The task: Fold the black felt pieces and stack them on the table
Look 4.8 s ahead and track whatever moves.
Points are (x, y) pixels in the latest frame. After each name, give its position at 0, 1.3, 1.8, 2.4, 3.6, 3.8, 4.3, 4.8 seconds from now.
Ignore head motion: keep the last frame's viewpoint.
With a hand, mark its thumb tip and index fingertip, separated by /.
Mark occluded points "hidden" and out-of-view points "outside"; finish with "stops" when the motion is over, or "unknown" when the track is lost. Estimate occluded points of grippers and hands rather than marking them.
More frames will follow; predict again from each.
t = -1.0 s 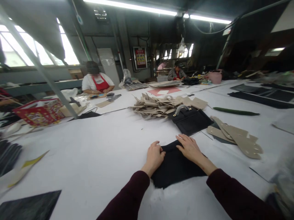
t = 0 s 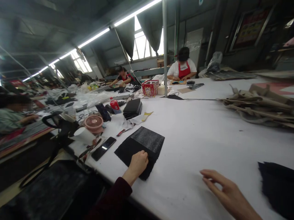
black felt piece: (140, 151) (123, 156) (198, 208) (183, 194) (181, 188) (181, 187) (184, 194) (190, 202)
left hand: (147, 158)/(148, 160) (143, 151)/(144, 152) (186, 187)/(191, 183) (177, 172)/(180, 168) (176, 171)/(180, 162) (176, 168)/(177, 158) (174, 169)/(182, 163) (175, 174)/(185, 166)
right hand: (206, 181)/(202, 175) (162, 156)/(158, 159) (191, 173)/(192, 177) (186, 171)/(181, 166) (184, 172)/(179, 166) (184, 173)/(179, 166) (186, 170)/(181, 164) (196, 181)/(188, 173)

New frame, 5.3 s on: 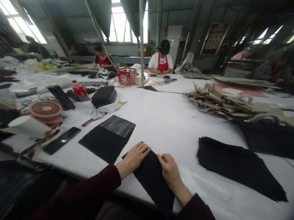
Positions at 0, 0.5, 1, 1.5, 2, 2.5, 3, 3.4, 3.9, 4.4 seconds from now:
left hand: (143, 156)/(152, 149) (147, 157)/(155, 152) (150, 159)/(159, 155) (152, 162)/(164, 158) (156, 165)/(168, 162) (159, 169)/(172, 166) (161, 171)/(175, 170) (159, 171)/(175, 170) (158, 171)/(175, 170) (157, 171)/(172, 168)
right hand: (163, 162)/(157, 155) (163, 162)/(157, 156) (167, 165)/(161, 159) (171, 170)/(165, 164) (175, 173)/(169, 167) (178, 178)/(172, 170) (180, 179)/(176, 175) (182, 185)/(177, 172) (182, 185)/(178, 170) (185, 185)/(178, 171)

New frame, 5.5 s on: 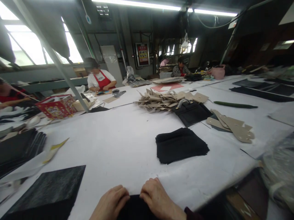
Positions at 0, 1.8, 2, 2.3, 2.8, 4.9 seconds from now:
black felt piece: (134, 209) (141, 153) stops
black felt piece: (48, 199) (48, 199) outside outside outside outside
left hand: (128, 196)/(129, 201) (73, 210)/(74, 206) outside/(53, 219) outside/(54, 219) (44, 219)/(53, 217) outside/(44, 216)

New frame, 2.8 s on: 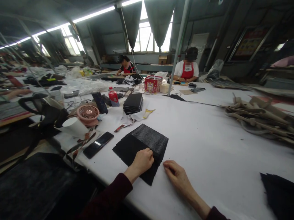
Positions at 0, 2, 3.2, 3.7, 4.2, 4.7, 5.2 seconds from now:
black felt piece: (141, 150) (140, 155) (186, 194) (185, 192) (184, 192) (185, 192) (185, 195)
left hand: (151, 156)/(153, 158) (170, 161)/(171, 162) (186, 169)/(191, 162) (185, 169)/(190, 162) (184, 169)/(189, 162) (184, 168)/(186, 160) (185, 168)/(190, 163)
right hand: (166, 168)/(162, 167) (180, 160)/(172, 163) (194, 173)/(189, 164) stops

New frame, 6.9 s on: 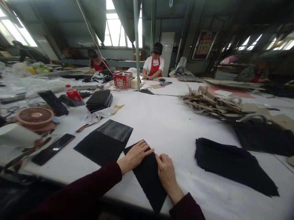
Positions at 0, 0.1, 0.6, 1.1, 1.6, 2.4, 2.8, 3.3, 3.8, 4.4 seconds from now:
black felt piece: (148, 173) (148, 173) (148, 173) (149, 173) (149, 172) (149, 171) (150, 171) (149, 172) (149, 176) (203, 188)
left hand: (145, 155)/(154, 150) (146, 155)/(155, 151) (150, 159)/(159, 155) (154, 164)/(163, 160) (157, 168)/(167, 164) (155, 169)/(171, 169) (155, 169)/(172, 170) (144, 161)/(158, 157) (154, 155)/(154, 154) (195, 161)/(192, 166)
right hand: (160, 161)/(155, 156) (161, 162)/(156, 157) (166, 167)/(161, 162) (170, 173)/(165, 167) (173, 178)/(168, 171) (175, 183)/(172, 174) (178, 184)/(174, 174) (178, 187)/(174, 172) (181, 181)/(174, 170) (232, 182)/(224, 178)

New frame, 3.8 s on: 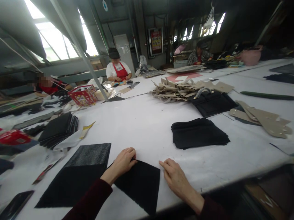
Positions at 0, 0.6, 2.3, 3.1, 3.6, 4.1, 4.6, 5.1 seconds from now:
black felt piece: (137, 183) (182, 166) (177, 134) stops
black felt piece: (77, 176) (77, 176) (78, 178) (75, 181) (76, 178) (95, 181) (115, 185) (138, 189)
left hand: (136, 160)/(136, 160) (169, 148)/(168, 153) (90, 176)/(91, 176) (81, 176)/(87, 175) (79, 175)/(82, 175) unknown
right hand: (165, 171)/(157, 165) (198, 150)/(193, 149) unknown

